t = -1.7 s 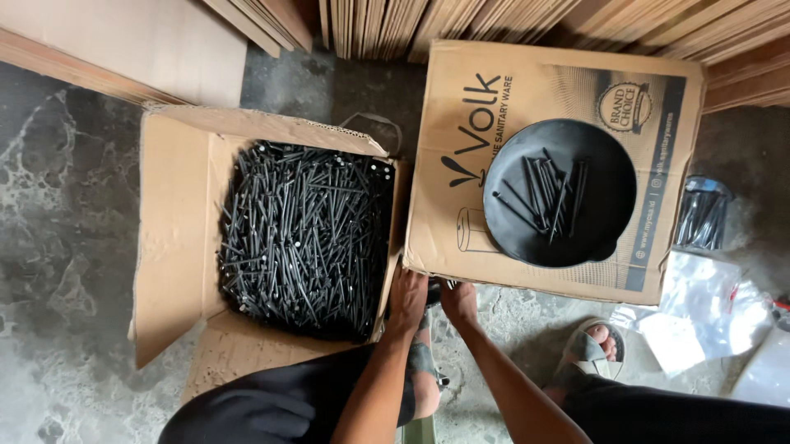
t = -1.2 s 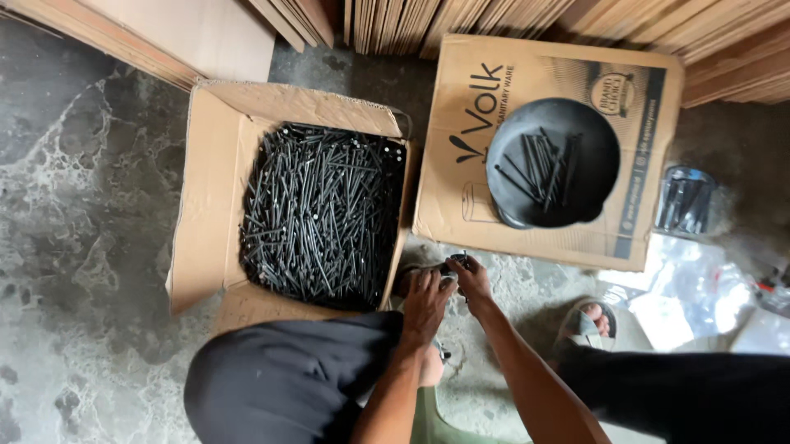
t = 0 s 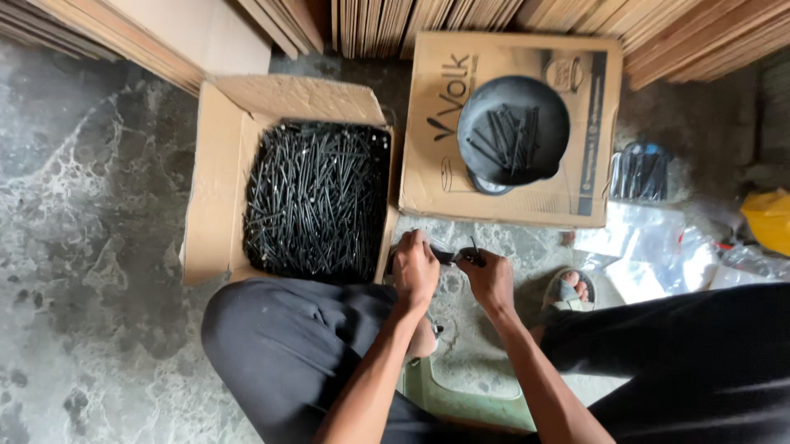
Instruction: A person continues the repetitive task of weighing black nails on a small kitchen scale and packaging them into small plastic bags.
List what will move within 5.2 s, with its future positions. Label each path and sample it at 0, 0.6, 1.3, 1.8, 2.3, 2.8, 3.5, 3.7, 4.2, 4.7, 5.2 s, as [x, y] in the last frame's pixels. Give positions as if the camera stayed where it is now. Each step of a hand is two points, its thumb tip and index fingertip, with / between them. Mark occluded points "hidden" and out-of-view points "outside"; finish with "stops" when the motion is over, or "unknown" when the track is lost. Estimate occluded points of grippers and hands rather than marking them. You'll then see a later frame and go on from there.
small clear plastic bag of nails: [442, 257] [446, 185] [436, 174] [446, 175] [445, 165] [442, 165] [443, 161] [441, 159] [431, 164] [434, 159] [438, 161]
handful of black nails: [469, 255] [484, 186] [461, 172] [487, 163] [480, 156] [470, 154] [458, 151] [456, 150] [451, 149] [446, 147] [455, 155]
left hand: [422, 243]/[425, 241] [423, 174]/[431, 174] [418, 153]/[410, 144] [417, 157]/[411, 159] [417, 154]/[416, 148] [420, 160]/[417, 158] [412, 156]/[412, 159] [414, 156]/[412, 160] [408, 152]/[416, 155] [408, 150]/[412, 154] [412, 146]/[415, 149]
right hand: [458, 261]/[465, 258] [468, 193]/[478, 193] [448, 179]/[462, 180] [468, 152]/[472, 165] [464, 158]/[476, 159] [470, 162]/[478, 176] [463, 162]/[457, 153] [460, 160]/[456, 149] [435, 165]/[452, 176] [449, 165]/[463, 156] [459, 165]/[468, 158]

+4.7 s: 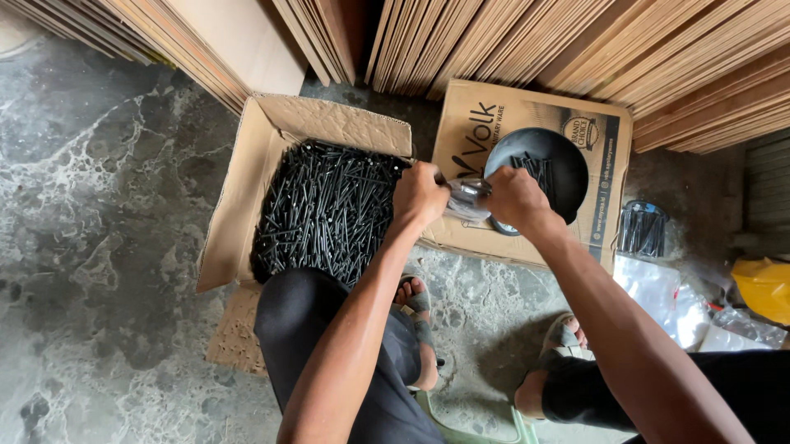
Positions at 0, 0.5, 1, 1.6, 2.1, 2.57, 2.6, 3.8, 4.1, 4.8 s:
handful of black nails: [475, 189] [483, 197] [479, 199] hidden hidden [485, 194] [486, 194] [491, 196] [500, 188] hidden
left hand: [445, 188]/[446, 192] [448, 184]/[448, 187] [451, 187]/[449, 191] [456, 189]/[454, 192] [454, 186]/[452, 189] [453, 185]/[450, 188] [453, 185]/[450, 188] [460, 183]/[453, 183] [454, 181]/[451, 177] [454, 174]/[455, 176]
right hand: [477, 205]/[489, 199] [486, 207]/[495, 201] [488, 210]/[494, 204] [495, 212]/[498, 221] [495, 219]/[495, 212] [490, 206]/[489, 201] [489, 207]/[490, 202] [481, 201]/[490, 206] [484, 201]/[502, 206] [531, 176]/[537, 176]

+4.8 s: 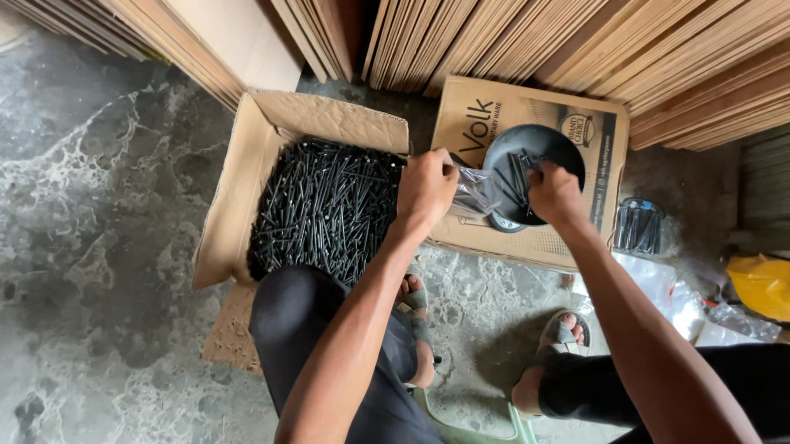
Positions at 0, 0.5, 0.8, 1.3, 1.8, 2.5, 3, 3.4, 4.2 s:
small clear plastic bag of nails: [474, 192] [477, 188] [474, 189] [467, 189] [494, 189] [522, 234] [548, 231] [568, 238] [567, 247]
left hand: [452, 170]/[453, 172] [454, 158]/[458, 158] [457, 161]/[462, 160] [429, 183]/[430, 148] [478, 170]/[478, 169] [519, 213]/[500, 200] [531, 218]/[531, 217] [558, 300]/[540, 208] [545, 284]/[569, 242]
right hand: [529, 172]/[535, 172] [520, 184]/[529, 160] [484, 205]/[489, 196] [491, 185]/[490, 182] [516, 205]/[509, 175] [512, 273]/[527, 243] [520, 274]/[549, 238] [553, 254]/[561, 247] [562, 275]/[567, 242]

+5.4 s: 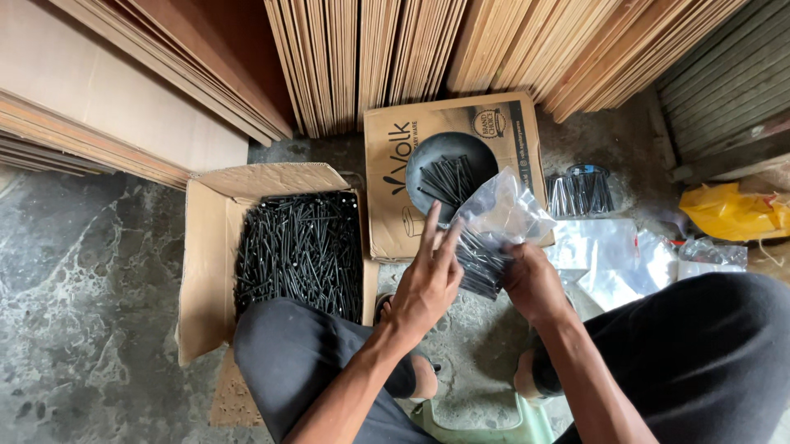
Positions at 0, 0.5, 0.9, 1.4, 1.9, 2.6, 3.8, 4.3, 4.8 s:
small clear plastic bag of nails: [494, 234] [486, 233] [489, 232] [483, 234] [479, 235] [478, 236] [457, 232] [396, 217] [392, 221]
left hand: [448, 263]/[459, 217] [443, 264]/[426, 207] [444, 262]/[430, 210] [452, 251]/[433, 214] [445, 245]/[427, 212] [441, 249]/[425, 215] [432, 232]/[441, 237] [375, 214]/[380, 206] [373, 220]/[370, 207]
right hand: [503, 242]/[495, 261] [504, 242]/[487, 249] [508, 238]/[489, 239] [502, 234]/[488, 241] [497, 240]/[485, 249] [499, 236]/[478, 229] [479, 246]/[472, 240] [429, 235]/[436, 230] [409, 220]/[417, 221]

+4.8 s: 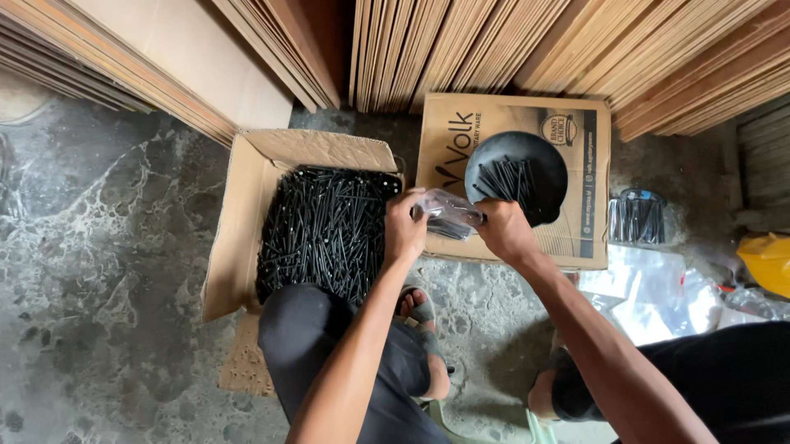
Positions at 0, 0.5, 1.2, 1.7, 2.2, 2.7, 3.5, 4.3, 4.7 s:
small clear plastic bag of nails: [448, 215] [454, 221] [459, 215] [462, 219] [463, 218] [464, 228] [466, 227] stops
left hand: [428, 210]/[427, 196] [442, 210]/[440, 204] [441, 201]/[432, 190] [445, 215]/[443, 208] [440, 206]/[441, 205] [440, 213]/[443, 224] [452, 223]/[439, 224] [435, 216]/[428, 183] [438, 212]/[439, 209]
right hand: [467, 216]/[476, 219] [477, 216]/[477, 212] [482, 218]/[482, 211] [477, 217]/[482, 213] [489, 217]/[488, 216] [488, 230]/[496, 238] [490, 223]/[500, 221] [495, 219]/[501, 200] [501, 211]/[506, 206]

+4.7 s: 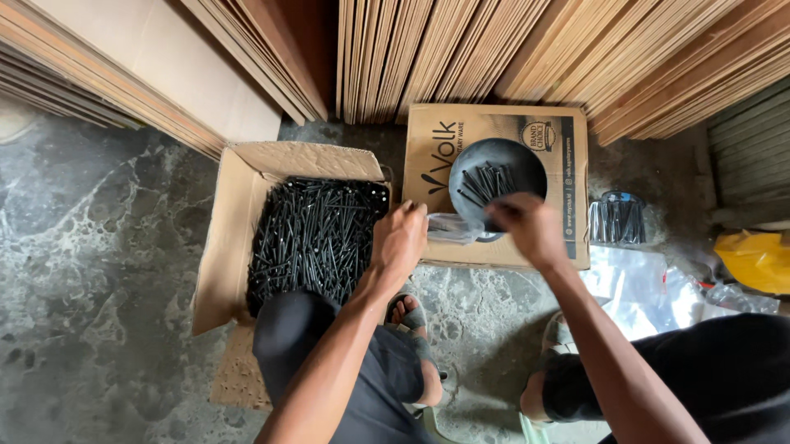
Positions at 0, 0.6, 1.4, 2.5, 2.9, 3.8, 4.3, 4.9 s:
small bunch of black nails: [496, 187] [491, 186] [454, 221] hidden hidden hidden hidden hidden
right hand: [484, 216]/[490, 211] [485, 208]/[493, 204] [476, 227]/[476, 225] [470, 221]/[482, 234] [468, 224]/[467, 233] [469, 222]/[470, 231] [468, 215]/[471, 226] [474, 222]/[475, 232]

